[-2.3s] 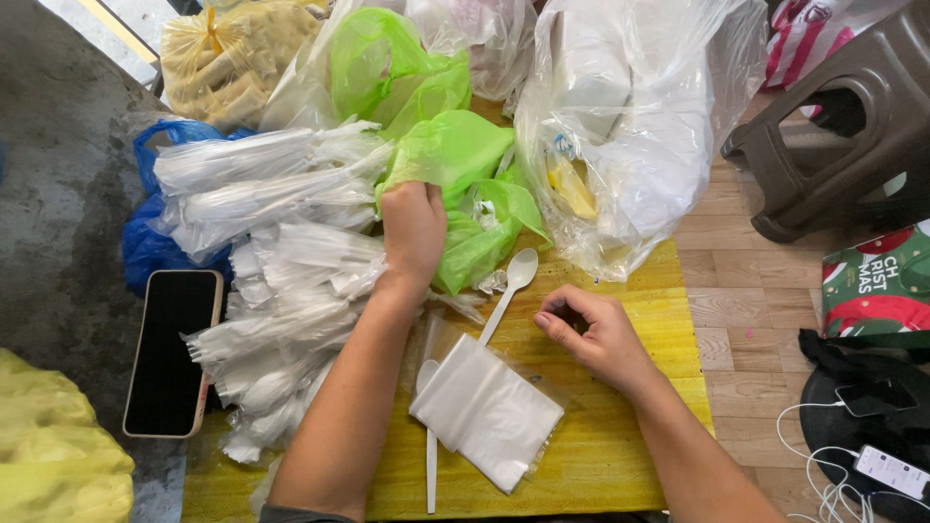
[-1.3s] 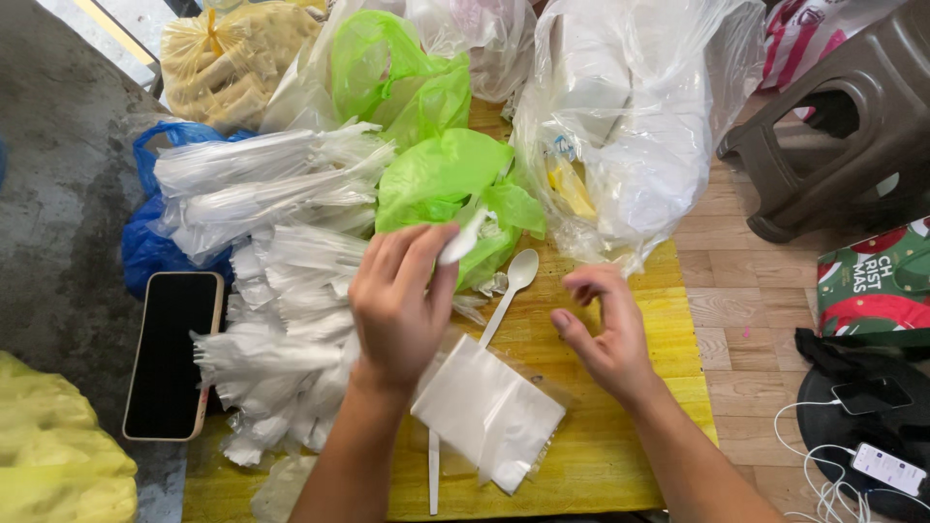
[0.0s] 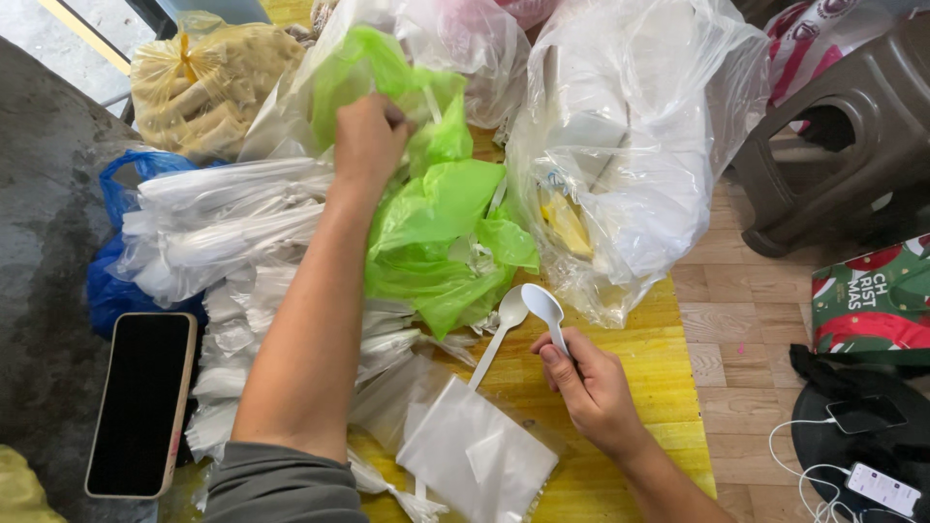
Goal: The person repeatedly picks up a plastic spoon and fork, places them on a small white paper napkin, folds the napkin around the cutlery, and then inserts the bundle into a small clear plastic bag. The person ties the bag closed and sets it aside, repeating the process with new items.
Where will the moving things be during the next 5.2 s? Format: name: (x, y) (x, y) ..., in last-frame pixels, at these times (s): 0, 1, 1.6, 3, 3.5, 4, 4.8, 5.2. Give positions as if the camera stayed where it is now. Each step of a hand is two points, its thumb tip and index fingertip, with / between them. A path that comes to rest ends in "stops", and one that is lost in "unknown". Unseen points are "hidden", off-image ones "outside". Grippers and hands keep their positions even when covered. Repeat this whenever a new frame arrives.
white plastic spoon: (551, 320) (576, 296) (539, 360) (602, 290) (629, 296) (604, 321) (607, 286) (606, 282)
white plastic fork: hidden (507, 331) (528, 363) (598, 314) (626, 321) (613, 330) (613, 290) (613, 288)
white paper napkin: hidden hidden hidden (584, 177) (581, 207) (520, 309) (504, 333) (527, 293)
white paper napkin: hidden hidden hidden hidden hidden hidden (443, 329) (423, 386)
left hand: (410, 122)/(401, 115) (481, 263)/(464, 252) (517, 302)/(495, 294) (605, 151)/(596, 147) (561, 235)/(552, 236) (530, 345)/(523, 338) (445, 336)/(452, 327) (424, 348)/(448, 354)
right hand: (548, 351)/(538, 354) (579, 318)/(549, 317) (540, 347)/(504, 357) (590, 330)/(587, 312) (594, 335)/(611, 304) (567, 342)/(574, 332) (576, 309)/(580, 311) (583, 303)/(585, 307)

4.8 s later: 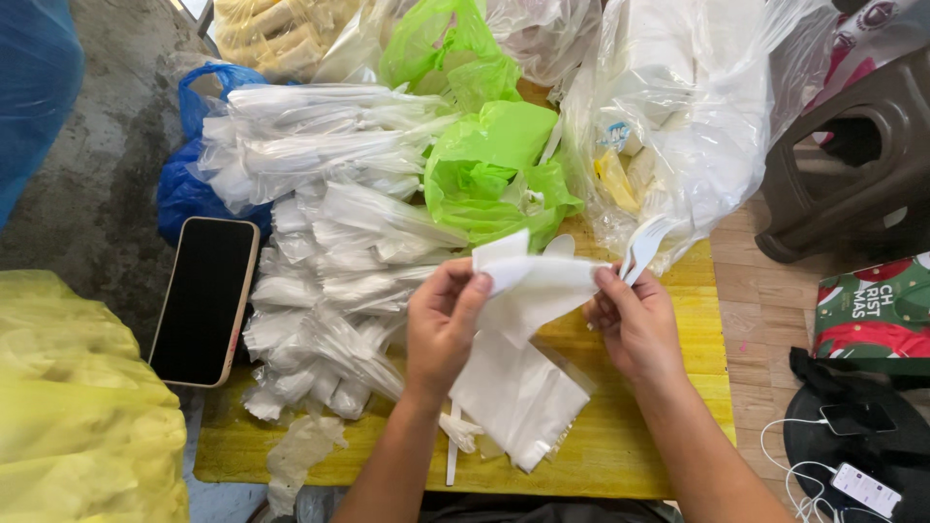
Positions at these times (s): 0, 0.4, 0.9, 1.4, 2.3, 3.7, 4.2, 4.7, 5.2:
white plastic spoon: (636, 254) (638, 249) (654, 272) (638, 299) (602, 291) (547, 325) (542, 312) (528, 319) (536, 318)
white plastic fork: (642, 259) (643, 255) (662, 276) (649, 296) (609, 291) (545, 323) (542, 314) (528, 319) (536, 322)
white paper napkin: (535, 288) (558, 255) (590, 234) (567, 278) (546, 303) (534, 297) (528, 286) (530, 286) (517, 289)
white paper napkin: (501, 254) (507, 276) (487, 266) stops
left hand: (483, 281)/(489, 274) (466, 286)/(487, 295) (528, 273)/(501, 196) (584, 294)/(578, 236) (540, 329)/(526, 278) (536, 345)/(546, 308) (526, 335)/(534, 303) (527, 323)/(535, 305) (525, 323)/(527, 304)
right hand: (604, 274)/(608, 277) (613, 268)/(613, 272) (619, 302)/(625, 289) (605, 319)/(606, 305) (577, 319)/(569, 302) (555, 324)/(569, 310) (558, 325)/(557, 304) (546, 335)/(547, 312) (556, 329)/(553, 313)

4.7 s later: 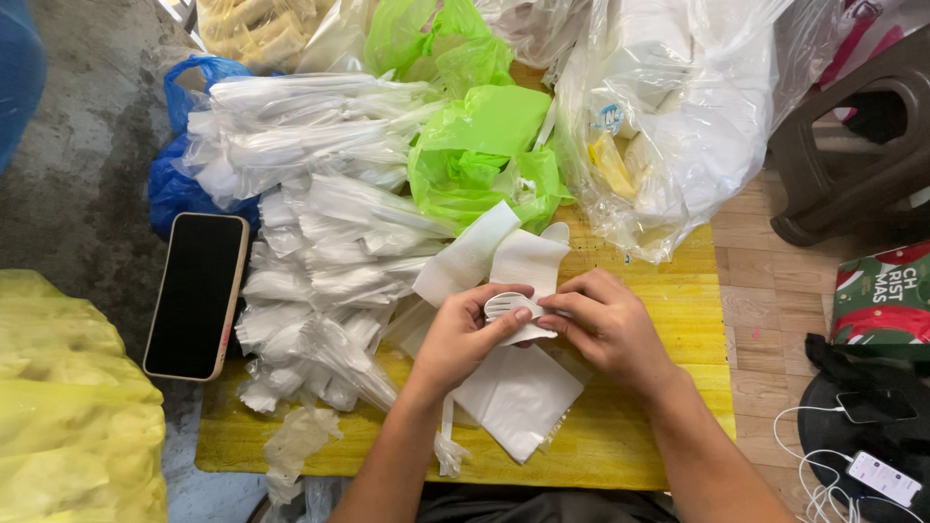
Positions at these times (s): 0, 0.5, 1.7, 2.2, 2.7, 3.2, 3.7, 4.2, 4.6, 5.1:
white plastic spoon: (526, 309) (534, 308) (553, 304) hidden hidden hidden hidden hidden hidden hidden
white plastic fork: (526, 309) (534, 312) (542, 309) (536, 309) hidden hidden hidden (529, 253) (534, 257) hidden
white paper napkin: (527, 276) (515, 279) (520, 277) (508, 277) (518, 301) (527, 326) (528, 332) (553, 268) (555, 273) (554, 363)
small clear plastic bag: hidden hidden hidden hidden hidden hidden hidden hidden (463, 345) (500, 369)
left hand: (524, 313)/(533, 296) (521, 314)/(525, 294) (549, 335)/(532, 289) (508, 297)/(499, 264) (518, 316)/(517, 303) (520, 347)/(532, 315) (515, 336)/(518, 318) (478, 324)/(454, 324) (447, 354)/(432, 351) (492, 350)/(469, 350)
right hand: (543, 325)/(545, 303) (555, 319)/(552, 303) (549, 307)/(561, 298) (549, 318)/(540, 297) (548, 326)/(543, 302) (552, 329)/(541, 315) (536, 345)/(529, 321) (578, 298)/(577, 288) (580, 298)/(573, 287) (586, 367)/(564, 355)

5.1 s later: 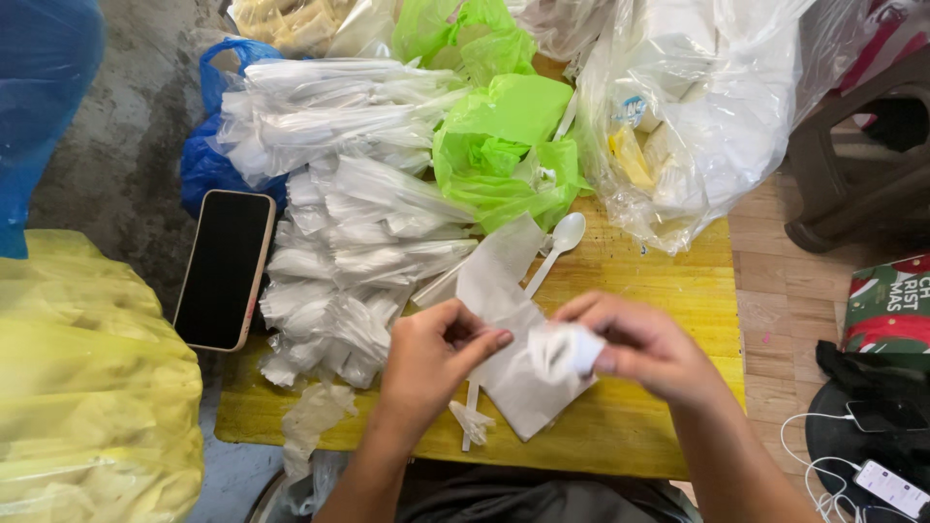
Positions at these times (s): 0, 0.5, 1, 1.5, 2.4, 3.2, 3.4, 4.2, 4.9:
white paper napkin: (567, 350) (538, 328) (536, 312) (528, 282) (550, 262) (518, 290) (518, 291) (507, 288) hidden
small clear plastic bag: (511, 356) (519, 353) (521, 337) (484, 294) (493, 252) (539, 316) (538, 321) (529, 336) (498, 367)
stack of clear plastic bags: (530, 382) (530, 382) (530, 382) (466, 309) (502, 377) stops
left hand: (505, 337)/(481, 337) (500, 318)/(503, 309) (498, 298)/(496, 292) (558, 344)/(556, 332) (492, 294)/(464, 255) (528, 303)/(525, 284) (537, 317)/(538, 298) (518, 307)/(518, 275) (432, 253)/(440, 302)
right hand: (598, 354)/(577, 342) (569, 355)/(566, 330) (563, 338)/(568, 318) (551, 303)/(551, 281) (574, 294)/(567, 293) (552, 316)/(553, 299) (557, 324)/(558, 300) (522, 369)/(507, 372) (498, 397)/(497, 411)

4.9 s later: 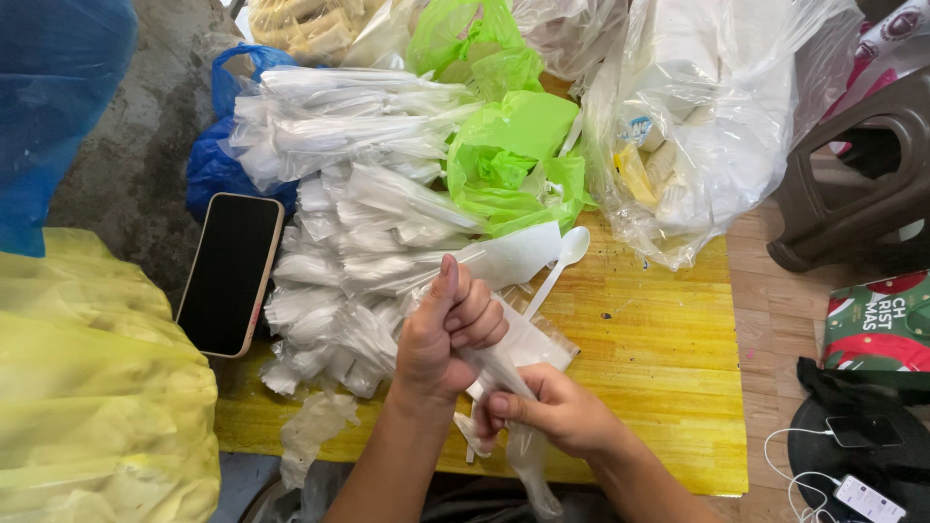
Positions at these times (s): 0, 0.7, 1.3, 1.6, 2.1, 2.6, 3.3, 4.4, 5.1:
small clear plastic bag: (501, 378) (474, 339) (441, 340) (431, 342) (564, 342) (563, 343) (659, 424) (570, 204) (598, 372)
left hand: (439, 262)/(445, 311) (378, 237)/(394, 280) (591, 345)/(559, 336) (573, 326)/(543, 348) (560, 313)/(529, 337) (546, 306)/(523, 333) (611, 413)/(631, 387) (576, 314)/(586, 317) (574, 386)/(572, 361)
right hand: (500, 408)/(497, 422) (533, 373)/(532, 401) (577, 348)/(565, 363) (582, 378)/(597, 363) (614, 376)/(631, 369) (607, 390)/(625, 379) (629, 302)/(635, 311) (582, 343)/(580, 330) (591, 394)/(605, 356)

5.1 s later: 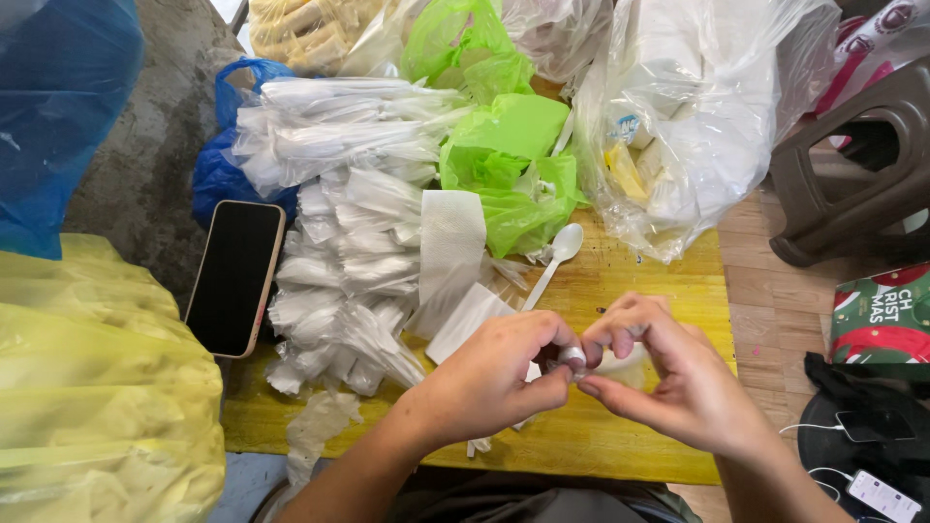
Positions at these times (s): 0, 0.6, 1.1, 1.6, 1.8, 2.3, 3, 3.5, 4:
small clear plastic bag: (596, 366) (563, 407) (547, 409) (522, 353) (512, 337) (416, 109) (352, 104) stops
green plastic bag: (509, 171) (509, 171) (509, 171) (509, 171) (509, 171) (509, 171) (512, 156) (513, 174) (520, 190)
white plastic spoon: hidden hidden hidden hidden hidden hidden hidden (517, 171) (556, 198)
left hand: (571, 379)/(568, 355) (559, 365)/(555, 351) (567, 370)/(570, 356) (560, 363)/(551, 350) (537, 340)/(530, 330) (440, 115)/(418, 90) (508, 189)/(509, 190) (512, 163)/(514, 150) (519, 223)/(524, 188)
right hand: (588, 387)/(600, 348) (585, 387)/(588, 361) (586, 391)/(595, 375) (596, 359)/(600, 337) (593, 354)/(603, 338) (594, 304)/(603, 295) (587, 283)/(589, 276) (581, 277)/(582, 267) (566, 200)/(554, 180)

